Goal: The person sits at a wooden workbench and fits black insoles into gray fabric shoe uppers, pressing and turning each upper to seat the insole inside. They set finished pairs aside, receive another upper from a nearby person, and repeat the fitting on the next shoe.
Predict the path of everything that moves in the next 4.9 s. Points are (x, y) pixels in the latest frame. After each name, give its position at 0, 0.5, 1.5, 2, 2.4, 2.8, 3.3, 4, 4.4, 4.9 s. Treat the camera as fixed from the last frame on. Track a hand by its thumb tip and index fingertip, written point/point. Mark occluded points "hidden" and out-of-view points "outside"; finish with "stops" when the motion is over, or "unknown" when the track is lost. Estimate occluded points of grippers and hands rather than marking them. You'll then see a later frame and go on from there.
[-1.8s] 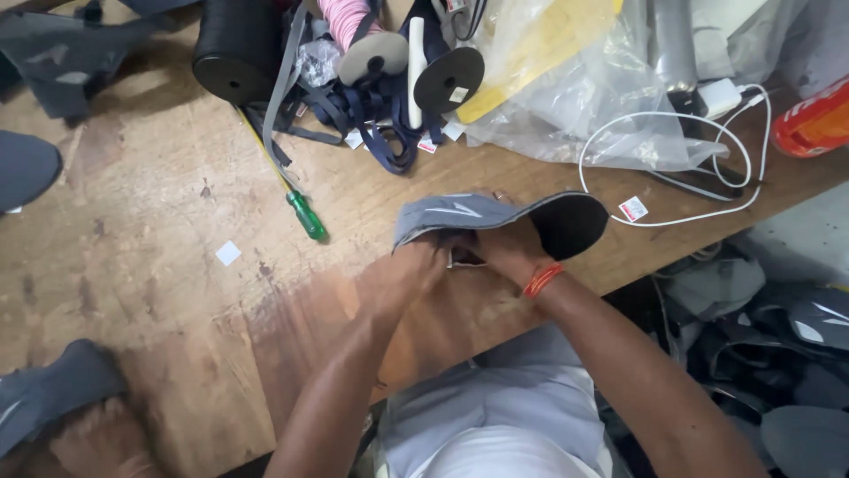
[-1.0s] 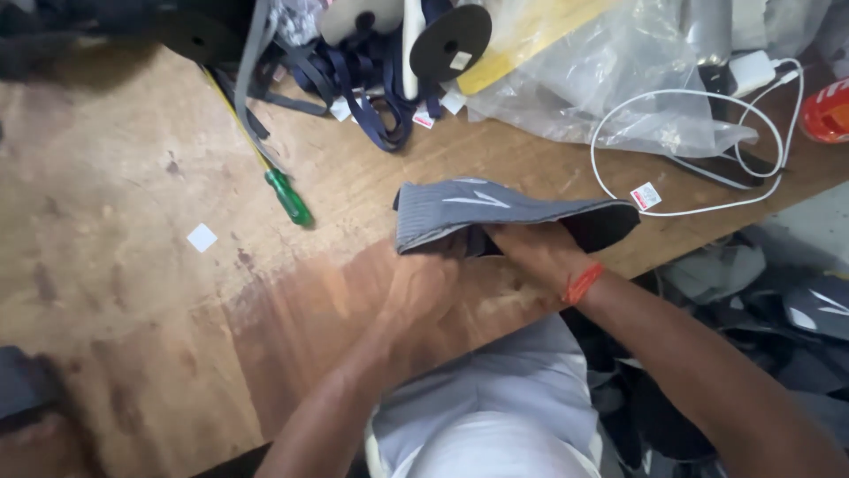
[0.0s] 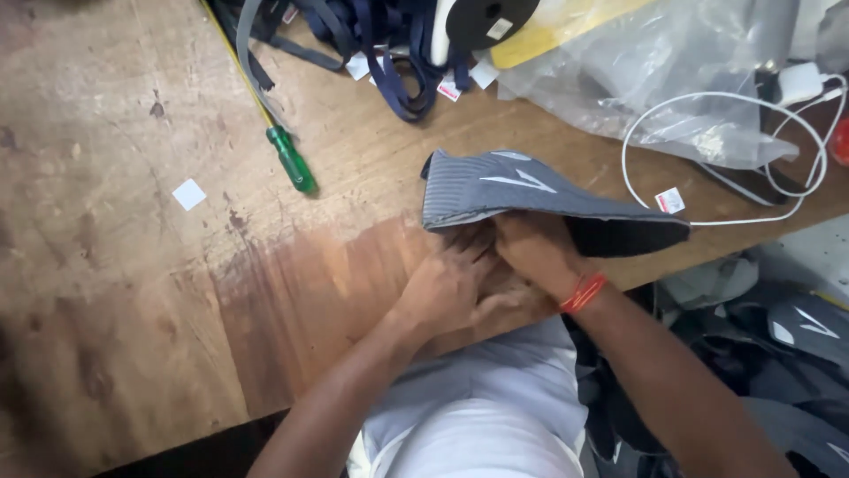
gray fabric shoe upper with white logo: outside outside outside outside outside (391, 141) (535, 336) (487, 201) (473, 181) (486, 132)
left hand: (510, 303)/(497, 241) (517, 300)/(493, 250) (453, 48)/outside outside outside (486, 281)/(505, 235) (473, 260)/(461, 188) (489, 302)/(503, 275) (468, 193)/(463, 161) (467, 162)/(464, 148)
right hand: (498, 221)/(482, 193) (475, 234)/(448, 208) (445, 320)/(432, 304) unknown

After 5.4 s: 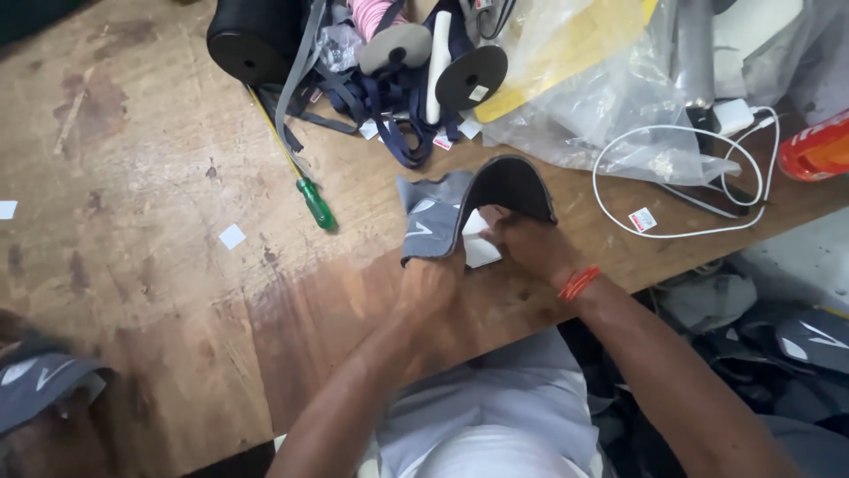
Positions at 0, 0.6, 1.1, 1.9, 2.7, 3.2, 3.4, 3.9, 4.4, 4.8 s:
gray fabric shoe upper with white logo: (471, 206) (472, 206) (474, 182) (473, 214) (469, 224) (439, 187) (439, 189) (454, 215) (463, 229) (466, 205)
left hand: (460, 254)/(458, 233) (476, 261)/(479, 225) (476, 257)/(470, 219) (510, 248)/(504, 207) (480, 270)/(476, 245) (430, 213)/(435, 207) (418, 232)/(438, 207) (451, 234)/(459, 210) (474, 220)/(451, 175) (456, 217)/(462, 201)
right hand: (484, 232)/(485, 212) (486, 245)/(481, 232) (482, 206)/(482, 202) (469, 231)/(460, 216) (476, 244)/(468, 226) (472, 260)/(460, 237) (473, 261)/(460, 238) (483, 249)/(475, 237) (486, 256)/(474, 225) (490, 250)/(477, 222)

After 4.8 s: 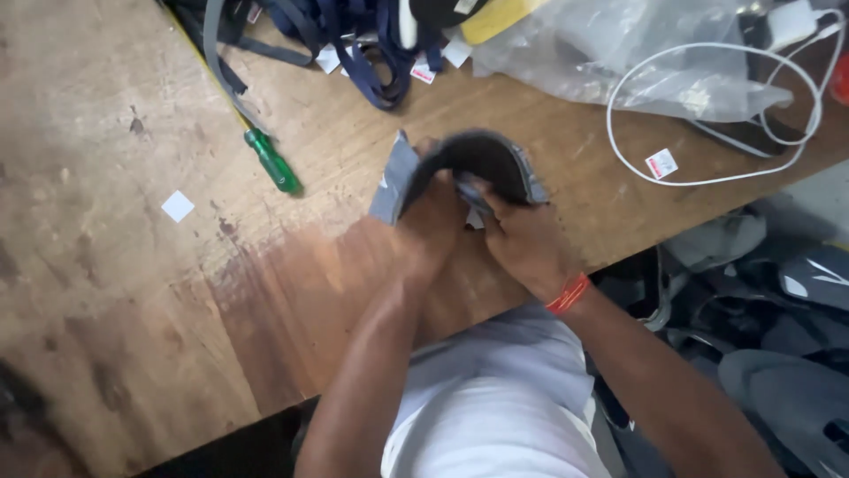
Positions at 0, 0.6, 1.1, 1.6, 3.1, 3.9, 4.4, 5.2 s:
gray fabric shoe upper with white logo: (458, 166) (458, 181) (469, 259) (471, 196) (414, 200) (427, 214) (425, 212) (373, 224)
left hand: (444, 175)/(450, 156) (454, 193)/(454, 190) (456, 246)/(454, 214) (516, 261)/(520, 216) (427, 209)/(430, 172) (424, 226)/(431, 185) (430, 228)/(420, 188) (450, 246)/(454, 202)
right hand: (484, 211)/(469, 180) (481, 229)/(471, 197) (504, 249)/(467, 202) (476, 238)/(471, 184) (463, 215)/(449, 183) (461, 242)/(458, 210) (469, 248)/(455, 221) (438, 180)/(420, 157)

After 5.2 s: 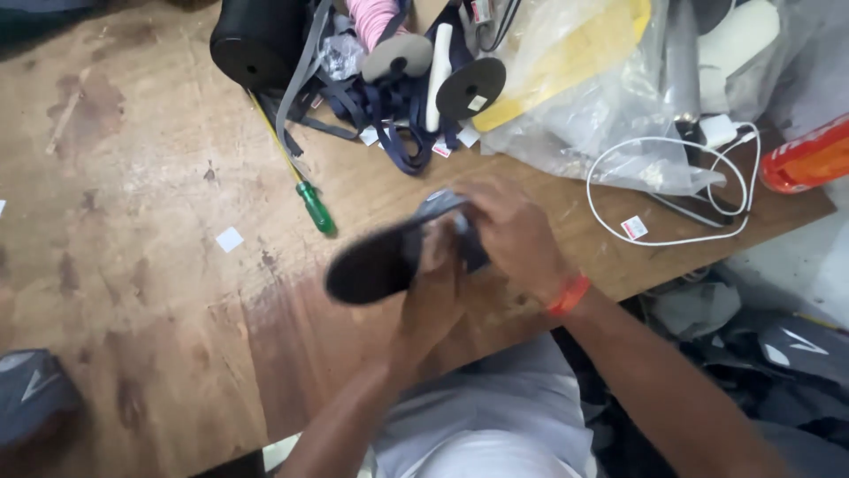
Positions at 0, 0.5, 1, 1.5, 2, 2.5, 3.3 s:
gray fabric shoe upper with white logo: (405, 250) (485, 222) (525, 227) (532, 226) (523, 215) (523, 222) (520, 233)
left hand: (469, 279)/(475, 240) (462, 246)/(464, 221) (479, 245)/(467, 216) (476, 241)/(467, 232) (468, 269)/(473, 247) (460, 299)/(458, 306) (510, 315)/(498, 250)
right hand: (467, 214)/(454, 194) (475, 267)/(458, 241) (498, 233)/(496, 200) (484, 235)/(497, 207) (507, 232)/(499, 202) (514, 242)/(503, 215) (506, 310)/(506, 278)

